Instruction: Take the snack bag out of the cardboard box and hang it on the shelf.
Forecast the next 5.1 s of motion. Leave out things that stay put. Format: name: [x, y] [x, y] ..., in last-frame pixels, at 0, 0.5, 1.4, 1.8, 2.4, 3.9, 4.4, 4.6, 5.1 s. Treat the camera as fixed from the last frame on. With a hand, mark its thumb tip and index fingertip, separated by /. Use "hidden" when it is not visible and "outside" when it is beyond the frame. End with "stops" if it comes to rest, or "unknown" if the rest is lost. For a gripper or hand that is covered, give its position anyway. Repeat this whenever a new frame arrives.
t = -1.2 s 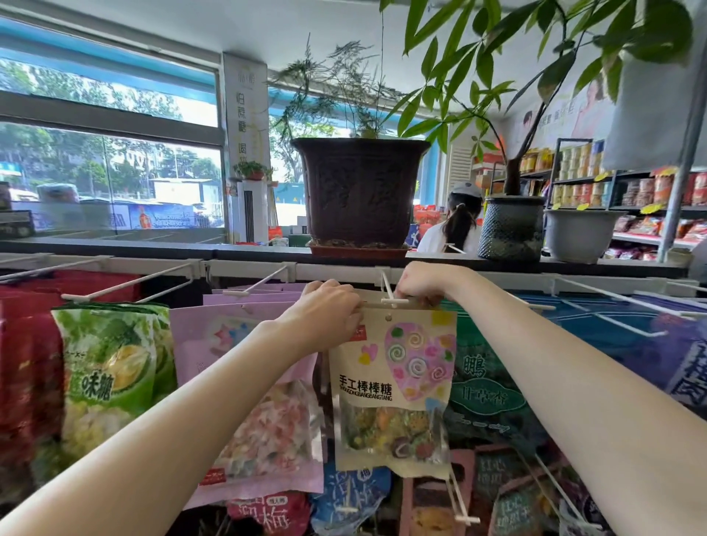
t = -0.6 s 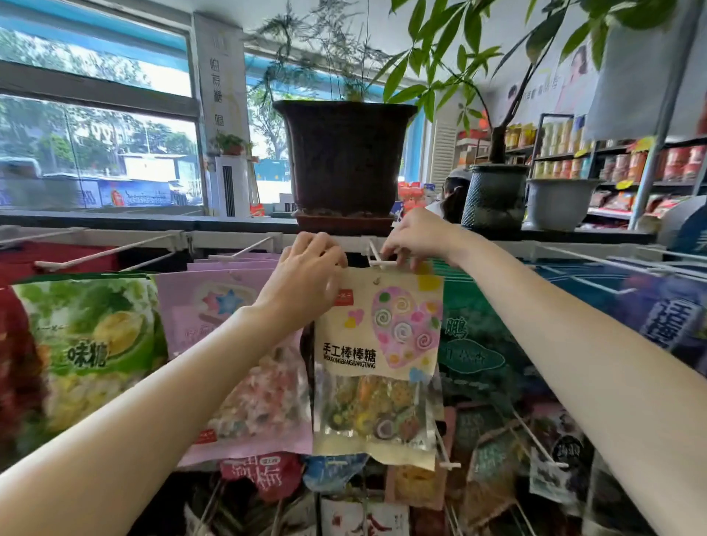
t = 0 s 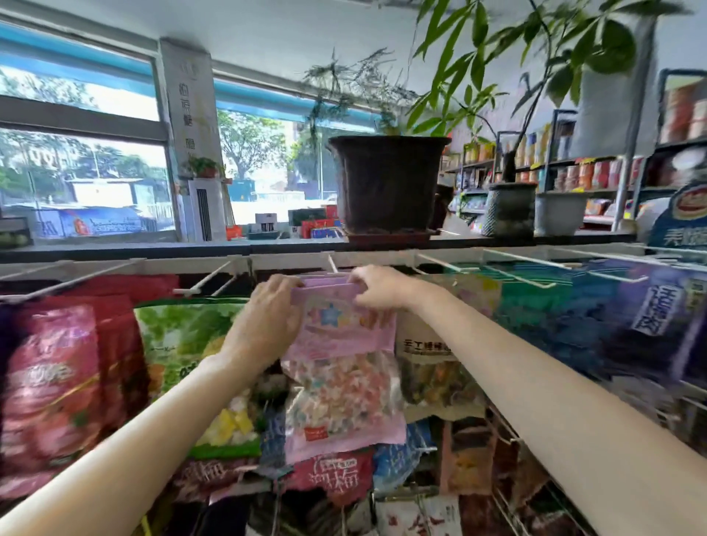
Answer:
light pink star candy bag: [342, 370] [342, 370] [342, 369] [346, 369] [326, 372] [333, 366] [332, 369] [336, 364] [338, 362]
left hand: [294, 301]/[301, 276] [316, 288]/[312, 283] [332, 302]/[320, 285] [328, 295]/[310, 287] [283, 398]/[301, 368] [280, 364]/[288, 383] [276, 364]/[272, 399] [278, 385]/[283, 409] [282, 404]/[285, 420]
right hand: [357, 296]/[348, 285] [364, 247]/[358, 256] [344, 269]/[335, 277] [353, 281]/[345, 283] [365, 290]/[365, 269] [375, 352]/[372, 366] [375, 366]/[374, 377] [378, 368]/[377, 391] [382, 384]/[379, 408]

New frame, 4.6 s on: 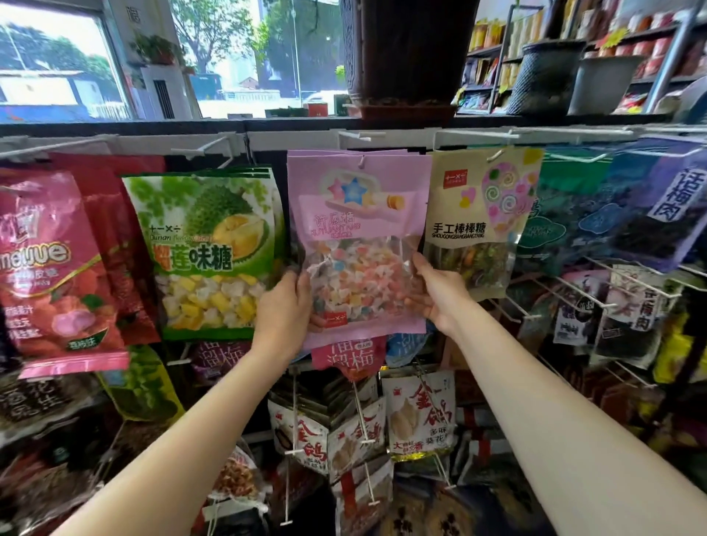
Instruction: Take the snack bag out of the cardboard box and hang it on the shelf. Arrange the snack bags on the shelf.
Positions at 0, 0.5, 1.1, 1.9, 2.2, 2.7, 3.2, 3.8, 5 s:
green durian candy bag: [208, 256] [208, 256] [215, 256] [225, 255] [225, 255] [225, 255] [225, 255] hidden hidden
left hand: [303, 269]/[309, 292] [309, 286]/[314, 302] [197, 335]/[212, 305] outside outside outside outside outside outside
right hand: [407, 252]/[405, 274] [409, 268]/[405, 291] [226, 278]/[236, 287] [31, 361]/[49, 349] outside outside outside outside outside

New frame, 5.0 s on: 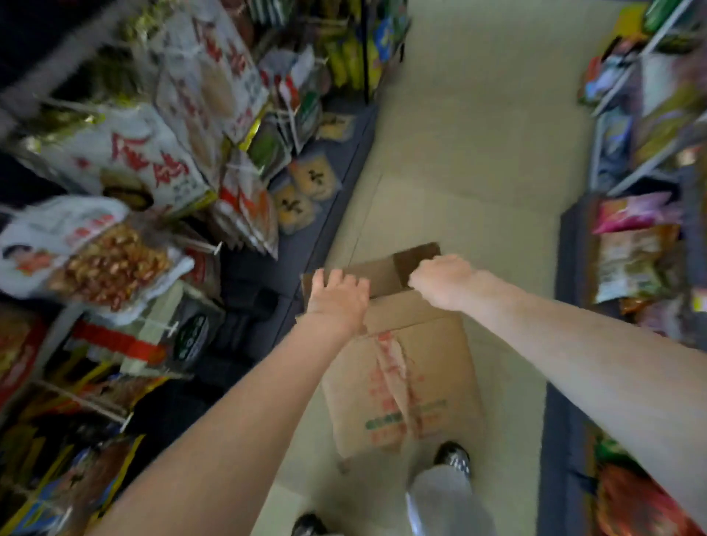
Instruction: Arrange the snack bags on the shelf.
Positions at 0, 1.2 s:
brown cardboard box: [392, 354] outside
left hand: [362, 320]/[357, 283] outside
right hand: [434, 281]/[422, 286] outside

